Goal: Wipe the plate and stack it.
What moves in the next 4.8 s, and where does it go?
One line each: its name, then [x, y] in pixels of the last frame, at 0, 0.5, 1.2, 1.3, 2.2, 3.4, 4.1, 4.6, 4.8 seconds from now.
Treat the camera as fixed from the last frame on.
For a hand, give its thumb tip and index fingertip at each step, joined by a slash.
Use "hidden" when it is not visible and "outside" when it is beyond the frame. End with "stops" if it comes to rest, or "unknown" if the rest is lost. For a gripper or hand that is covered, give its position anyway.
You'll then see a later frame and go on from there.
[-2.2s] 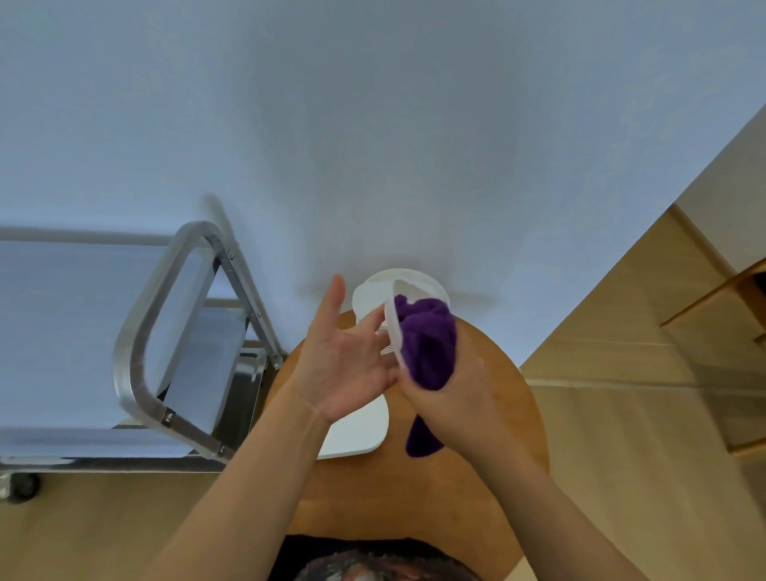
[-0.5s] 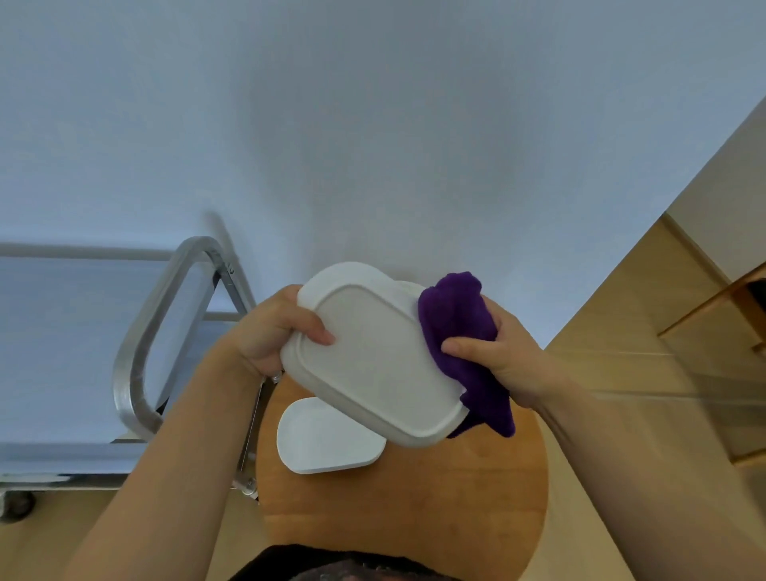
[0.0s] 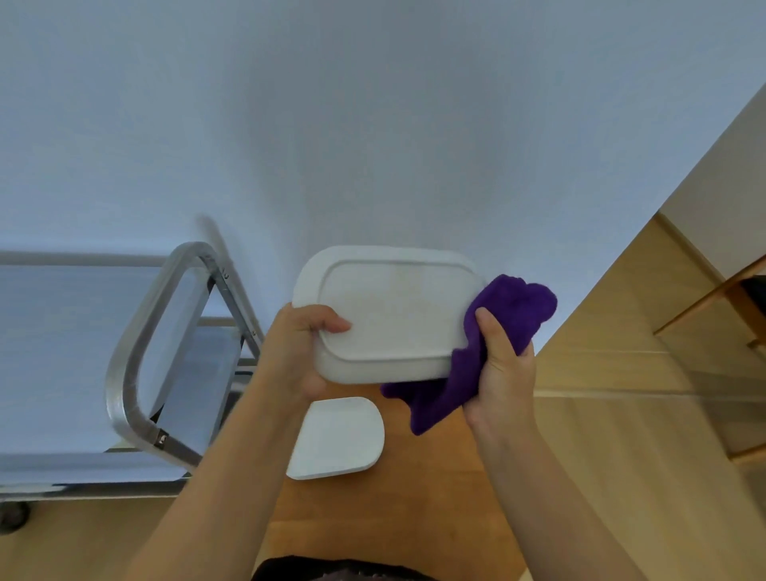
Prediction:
purple cloth: [491, 335] [479, 332] [439, 371] [457, 366] [429, 407] [442, 355] [410, 436] [393, 432] [395, 431]
white oblong plate: [393, 314] [420, 350] [387, 313] [402, 338] [379, 343] [406, 373] [330, 433] [328, 439] [329, 441]
left hand: [349, 335]/[367, 294] [376, 314]/[396, 320] [390, 305]/[388, 305] [400, 311]/[406, 313] [379, 296]/[389, 333] [345, 330]/[368, 361] [279, 389]/[291, 414] [284, 402]/[292, 424] [290, 411]/[281, 422]
right hand: [472, 311]/[486, 300] [447, 318]/[453, 304] [432, 347]/[491, 325] [457, 324]/[494, 301] [466, 355]/[430, 360] [401, 349]/[414, 317] [412, 424]/[407, 447] [396, 421]/[394, 437] [398, 419]/[398, 435]

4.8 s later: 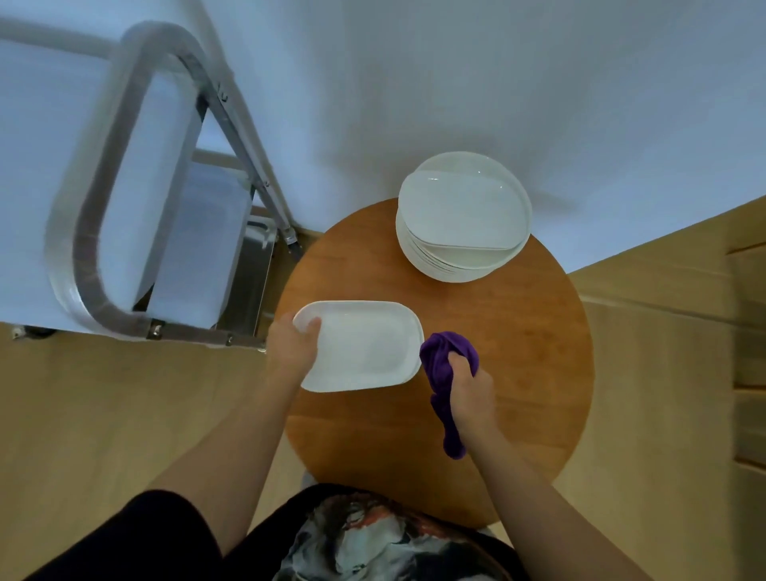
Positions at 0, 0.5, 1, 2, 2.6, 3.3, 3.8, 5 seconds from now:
purple cloth: [445, 369] [444, 355] [487, 274] [509, 264] [627, 242] [691, 354] [546, 396] [640, 407]
white oblong plate: [462, 210] [462, 210] [474, 202] [476, 201] [539, 267] [510, 366] [564, 529] [637, 511]
left hand: [314, 312]/[302, 318] [317, 337]/[294, 312] [415, 205]/[406, 238] [403, 214]/[407, 228] [425, 264]/[445, 266] [351, 233]/[411, 237] [465, 257]/[487, 276] [412, 171]/[426, 269]
right hand: [451, 354]/[451, 378] [448, 341]/[446, 361] [491, 258]/[482, 271] [519, 241]/[511, 259] [602, 242]/[578, 235] [700, 328]/[688, 296] [478, 442]/[463, 372] [599, 438]/[597, 348]

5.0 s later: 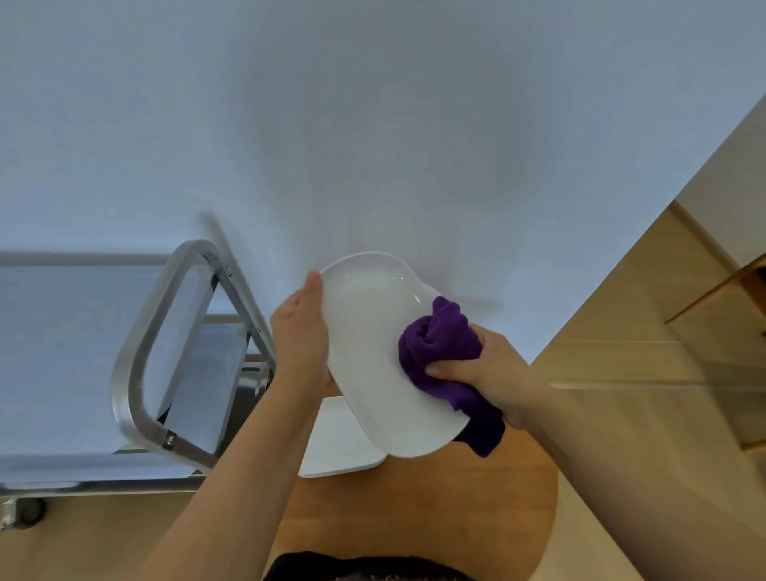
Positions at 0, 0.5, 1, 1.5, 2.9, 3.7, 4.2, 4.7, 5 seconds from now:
purple cloth: [445, 357] [482, 315] [488, 285] [446, 337] [444, 335] [506, 333] [376, 313] [441, 282] [487, 300]
white oblong plate: [389, 353] [414, 339] [415, 336] [426, 292] [412, 320] [390, 324] [422, 332] [414, 347] [416, 331]
left hand: [316, 272]/[325, 307] [335, 262]/[360, 271] [365, 291]/[375, 303] [367, 284]/[386, 301] [369, 269]/[390, 293] [292, 296]/[342, 296] [350, 333]/[361, 316] [362, 298]/[390, 308] [349, 281]/[383, 290]
right hand: [424, 372]/[424, 337] [457, 326]/[466, 300] [457, 287]/[479, 279] [423, 330]/[454, 318] [402, 355]/[423, 341] [528, 301]/[490, 320] [361, 318]/[385, 265] [435, 276]/[443, 285] [473, 298]/[475, 311]

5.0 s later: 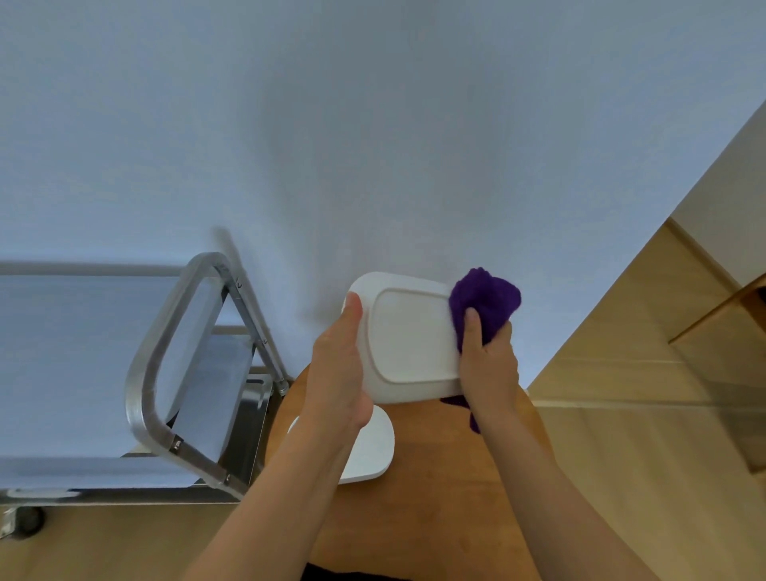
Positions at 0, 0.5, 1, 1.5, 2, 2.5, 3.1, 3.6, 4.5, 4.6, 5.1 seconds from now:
purple cloth: [483, 309] [454, 309] [461, 315] [432, 389] [461, 383] [438, 396] [411, 415] [401, 413] [442, 373] [445, 378] [411, 304]
white oblong plate: [416, 337] [410, 313] [403, 368] [396, 335] [388, 387] [368, 441] [343, 443] [342, 447] [350, 448] stops
white oblong plate: [389, 319] [389, 319] [389, 319] [389, 319] [389, 319] [389, 319] [389, 319] [389, 319] [394, 311] [393, 312] [426, 347]
left hand: [355, 288]/[386, 297] [416, 309]/[429, 355] [377, 313]/[396, 338] [363, 314]/[382, 326] [365, 370]/[342, 333] [301, 424]/[302, 425] [287, 442]/[286, 447] [284, 450]/[286, 458] [355, 344]/[357, 339] [356, 347]/[360, 343] [381, 317]/[393, 317]
right hand: [470, 308]/[473, 320] [431, 309]/[413, 312] [449, 316]/[445, 321] [437, 361]/[423, 360] [434, 399]/[433, 390] [413, 411]/[421, 413] [403, 437]/[406, 435] [392, 428]/[396, 428] [433, 363]/[448, 357] [449, 352]/[452, 359] [407, 313]/[409, 306]

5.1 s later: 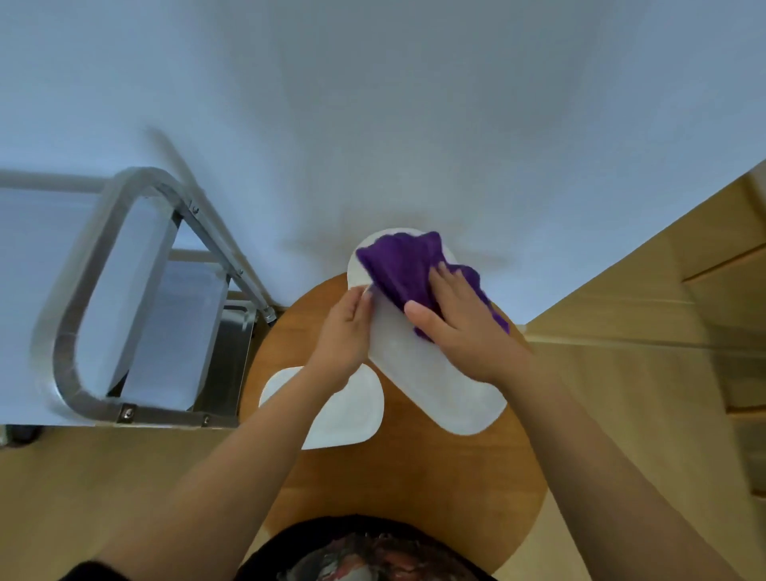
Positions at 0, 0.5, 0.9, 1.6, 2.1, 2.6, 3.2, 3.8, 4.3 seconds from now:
purple cloth: [413, 273] [427, 364] [444, 395] [516, 329] [488, 324] [437, 387] [510, 311] [404, 429] [492, 438]
white oblong plate: [431, 359] [416, 441] [381, 381] [431, 359] [429, 366] [429, 299] [458, 382] [433, 335] [434, 352]
left hand: [372, 285]/[388, 286] [369, 306]/[386, 334] [310, 269]/[318, 301] [327, 335]/[334, 330] [373, 328]/[389, 335] [360, 291]/[385, 297] [385, 302]/[425, 340] [346, 290]/[366, 322] [318, 277]/[353, 316]
right hand: [407, 293]/[410, 270] [414, 335]/[407, 326] [435, 378]/[419, 363] [520, 305]/[514, 297] [506, 306]/[528, 277] [447, 386]/[462, 360] [458, 277]/[483, 222] [372, 472]/[377, 401] [425, 418]/[464, 366]

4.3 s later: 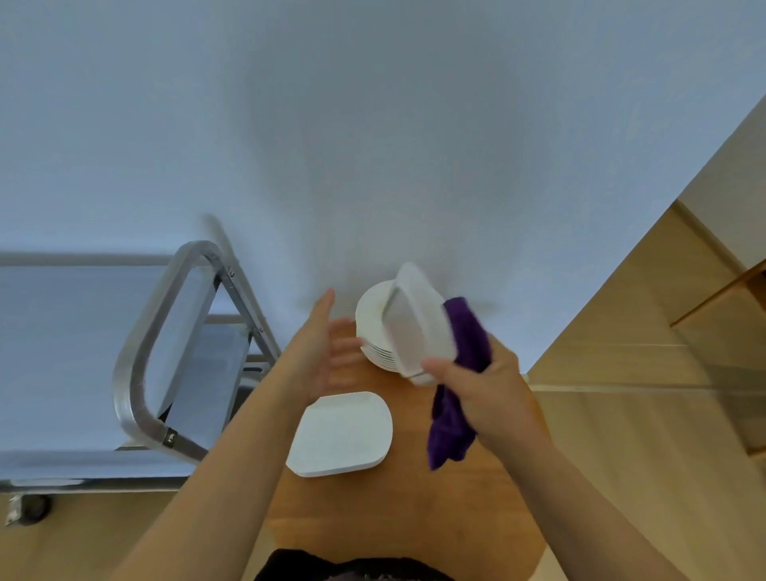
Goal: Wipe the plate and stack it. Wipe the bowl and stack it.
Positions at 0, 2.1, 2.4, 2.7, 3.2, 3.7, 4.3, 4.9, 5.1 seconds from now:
purple cloth: [461, 371] [414, 334] [453, 315] [446, 447] [438, 376] [375, 420] [383, 407] [385, 417] [387, 409]
white oblong plate: [419, 323] [391, 298] [385, 310] [391, 357] [351, 406] [327, 434] [324, 422] [332, 423] [332, 420]
left hand: [338, 286]/[363, 321] [371, 298]/[415, 338] [440, 345]/[427, 304] [326, 316]/[289, 288] [291, 369]/[313, 385] [278, 407]/[293, 443] [276, 422]/[291, 437] [282, 433]/[284, 448] [288, 432]/[274, 437]
right hand: [415, 363]/[438, 326] [382, 322]/[393, 315] [411, 333]/[399, 330] [446, 356]/[433, 350] [417, 374]/[436, 355] [369, 419]/[370, 406] [377, 407]/[392, 390] [379, 414]/[392, 401] [383, 406]/[392, 396]

